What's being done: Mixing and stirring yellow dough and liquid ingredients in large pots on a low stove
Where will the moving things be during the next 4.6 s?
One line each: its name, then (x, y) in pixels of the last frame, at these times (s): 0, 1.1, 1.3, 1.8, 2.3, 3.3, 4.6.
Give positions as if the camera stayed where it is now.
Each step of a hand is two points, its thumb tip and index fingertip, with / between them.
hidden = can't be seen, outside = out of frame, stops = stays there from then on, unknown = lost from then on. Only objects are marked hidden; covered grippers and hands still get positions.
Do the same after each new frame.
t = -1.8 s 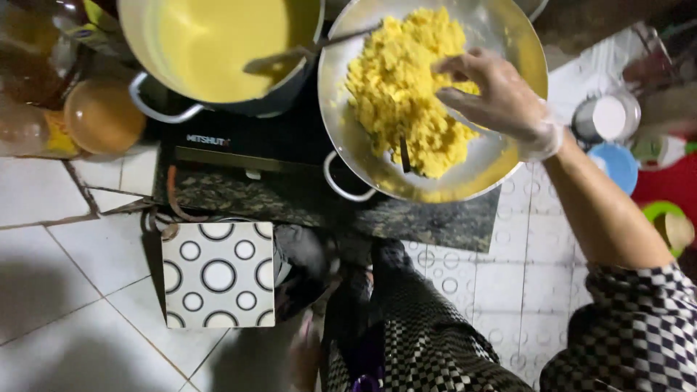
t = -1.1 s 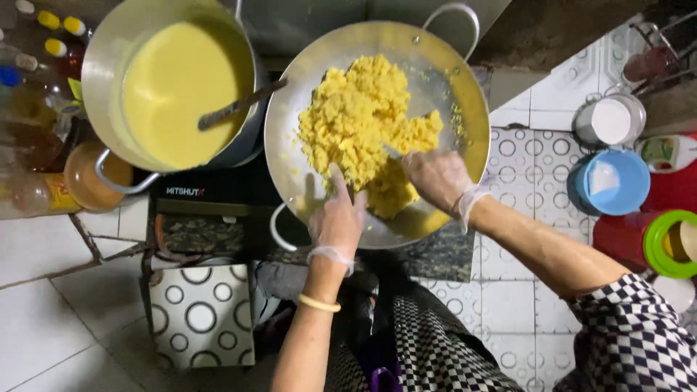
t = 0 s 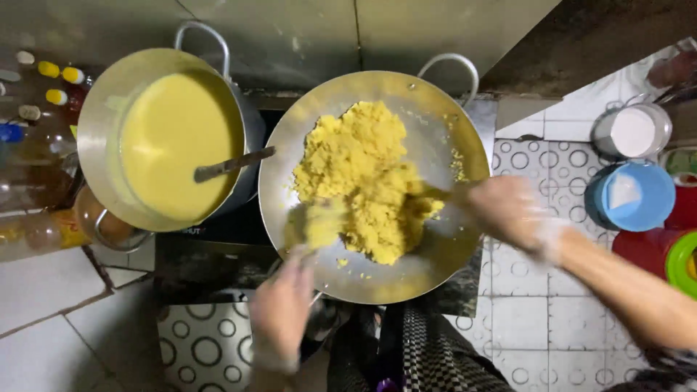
yellow dough: (359, 176) (367, 191) (372, 189) (370, 194) (371, 199) (368, 193) (366, 189)
dark-handled metal spoon: (311, 234) (342, 224) (311, 241) (317, 230) (339, 224) (336, 257) (341, 237)
long metal spatula: (433, 194) (407, 194) (472, 176) (429, 189) (412, 190) (441, 198) (400, 216)
left hand: (309, 261)/(299, 248) (347, 243)/(339, 229) (302, 263)/(302, 266) (316, 250)/(311, 240) (338, 240)/(337, 233) (326, 272)/(324, 286) (347, 258)/(340, 245)
right hand: (475, 216)/(476, 220) (442, 208)/(449, 219) (502, 187)/(532, 212) (455, 201)/(458, 205) (456, 196)/(461, 209) (506, 213)/(467, 209) (428, 241)/(428, 259)

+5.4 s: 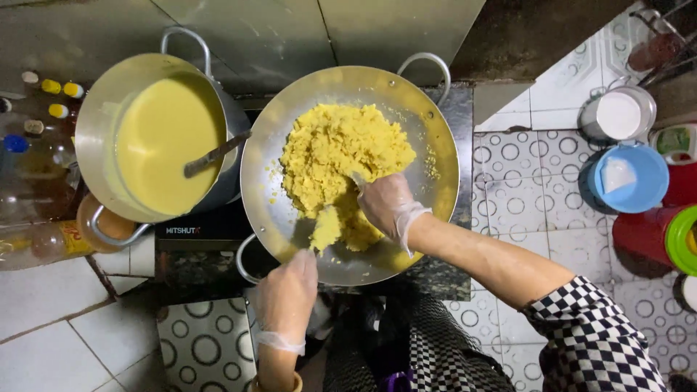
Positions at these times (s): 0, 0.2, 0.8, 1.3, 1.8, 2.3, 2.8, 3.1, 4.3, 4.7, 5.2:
dark-handled metal spoon: (320, 237) (336, 218) (306, 202) (336, 230) (293, 180) (340, 225) (331, 232) (334, 216) (332, 219) (332, 222) (331, 238)
long metal spatula: (358, 181) (341, 191) hidden hidden hidden hidden hidden hidden hidden hidden hidden
left hand: (312, 253)/(312, 264) (333, 237)/(334, 245) (315, 224)/(313, 219) (335, 245)/(330, 247) (300, 201)/(293, 187) (341, 248)/(342, 250) (328, 253)/(326, 254) (338, 231)/(335, 237) (336, 229)/(328, 240) (335, 232)/(332, 227) (331, 251)/(325, 246)
right hand: (375, 197)/(354, 176) (349, 189)/(361, 191) (348, 168)/(353, 172) (355, 169)/(363, 173) (352, 169)/(357, 172) (345, 168)/(352, 173) (357, 168)/(363, 173) (346, 170)/(352, 174) (349, 171)/(355, 175) (348, 174)/(354, 177) (352, 172)/(360, 179)

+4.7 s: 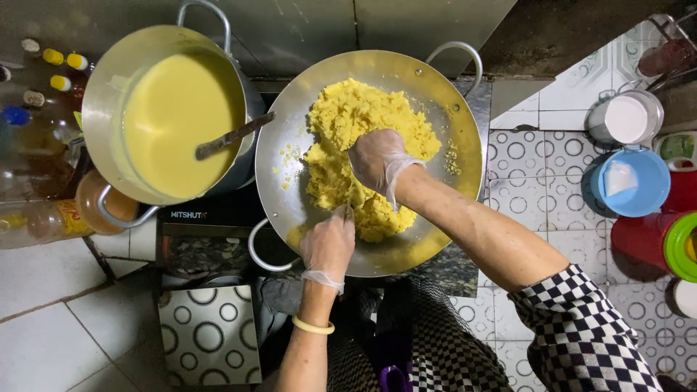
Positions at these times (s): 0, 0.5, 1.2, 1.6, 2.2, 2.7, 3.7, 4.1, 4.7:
yellow dough: (348, 150) (352, 150) (345, 148) (346, 150) (367, 156) (362, 150) (362, 155) (359, 161) (357, 161)
dark-handled metal spoon: (347, 211) (349, 227) (355, 218) (352, 218) (341, 235) (329, 172) (348, 215) (284, 207) (311, 171)
long metal spatula: hidden hidden hidden hidden (397, 168) (408, 153) (395, 192) (457, 150) (389, 135)
left hand: (351, 222)/(346, 216) (350, 241)/(341, 236) (359, 237)/(354, 241) (359, 235)/(352, 237) (340, 257)/(334, 259) (339, 177)/(338, 192) (360, 229)/(352, 235) (285, 229)/(282, 232) (306, 171)/(310, 177)
right hand: (364, 163)/(369, 167) (370, 161)/(376, 169) (365, 164)/(370, 168) (365, 162)/(371, 167) (444, 179)/(458, 198) (422, 162)/(434, 169) (412, 217)/(418, 228) (479, 165)/(501, 187) (393, 144)/(403, 148)

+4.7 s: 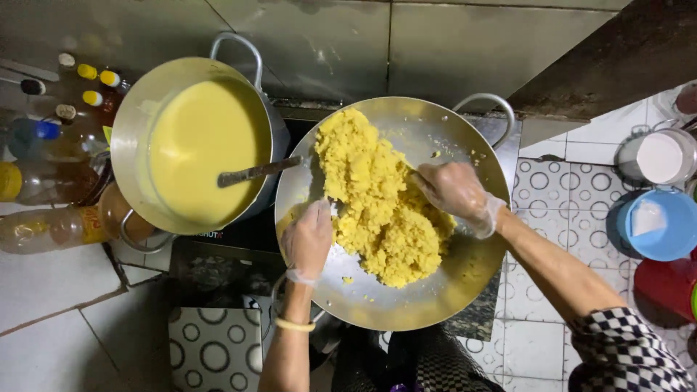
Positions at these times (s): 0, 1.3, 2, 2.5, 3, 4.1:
yellow dough: (379, 198) (388, 206) (391, 212) (389, 204) (389, 206) (378, 206)
dark-handled metal spoon: (331, 205) (356, 288) (369, 262) (369, 262) (358, 275) (343, 235)
long metal spatula: (414, 174) (418, 226) (423, 260) (408, 245) (438, 233) (425, 258)
left hand: (327, 206)/(330, 210) (351, 318)/(343, 315) (370, 272)/(368, 284) (364, 282)/(359, 290) (345, 305)/(345, 300) (342, 251)/(337, 265)
right hand: (417, 184)/(428, 188) (436, 245)/(434, 241) (462, 293)/(461, 291) (451, 289)/(459, 297) (492, 265)/(498, 273) (461, 293)/(452, 289)

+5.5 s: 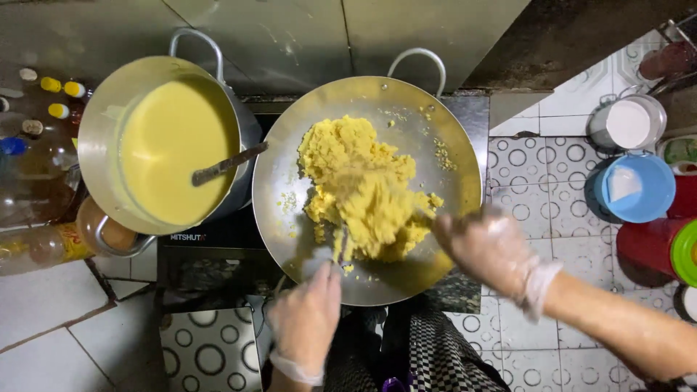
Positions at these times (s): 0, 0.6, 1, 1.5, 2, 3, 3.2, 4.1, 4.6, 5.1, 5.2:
yellow dough: (362, 187) (364, 195) (357, 194) (366, 202) (363, 201) (353, 196) stops
dark-handled metal spoon: (339, 242) (311, 251) (308, 166) (320, 222) (358, 245) (350, 260) stops
long metal spatula: (423, 215) (468, 169) (371, 150) (400, 172) (399, 209) hidden hidden (398, 229) stops
wooden stirring paddle: (230, 163) (230, 163) (230, 163) (230, 163) (230, 163) (230, 163) (230, 163) (146, 237) (125, 229) (149, 185) (149, 185)
left hand: (338, 269)/(334, 264) (300, 281)/(301, 278) (313, 185)/(312, 195) (315, 247)/(315, 242) (361, 262)/(339, 240) (217, 332)/(200, 320) (194, 338)/(178, 335) (195, 328)/(170, 333) stops
right hand: (439, 228)/(447, 242) (502, 190)/(521, 217) (390, 144)/(395, 163) (430, 185)/(453, 197) (418, 222)/(424, 232) (343, 212)/(338, 176) (281, 174)/(311, 119) (125, 292)/(150, 297) (119, 285)/(154, 287) (217, 244)/(175, 217) (224, 231)/(161, 223)

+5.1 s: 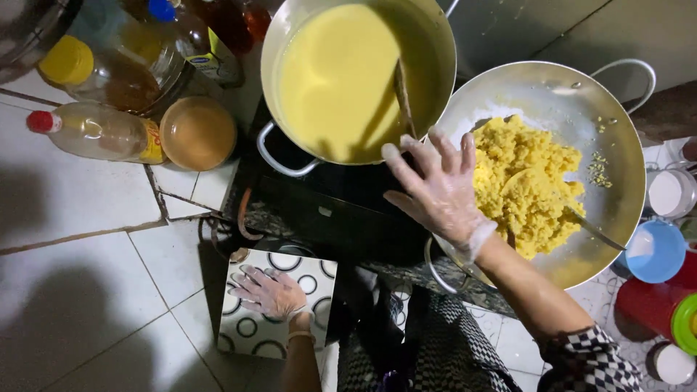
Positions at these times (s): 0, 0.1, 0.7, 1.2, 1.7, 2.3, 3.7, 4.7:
wooden stirring paddle: (405, 103) (405, 103) (405, 103) (405, 103) (405, 103) (417, 86) (400, 108) (386, 148)
right hand: (385, 189)/(387, 147) (393, 178)/(367, 149) (408, 161)/(351, 116) (359, 150)/(371, 64) (434, 112)/(488, 58) (426, 160)/(420, 155) (379, 172)/(391, 186) (367, 214)/(374, 223)

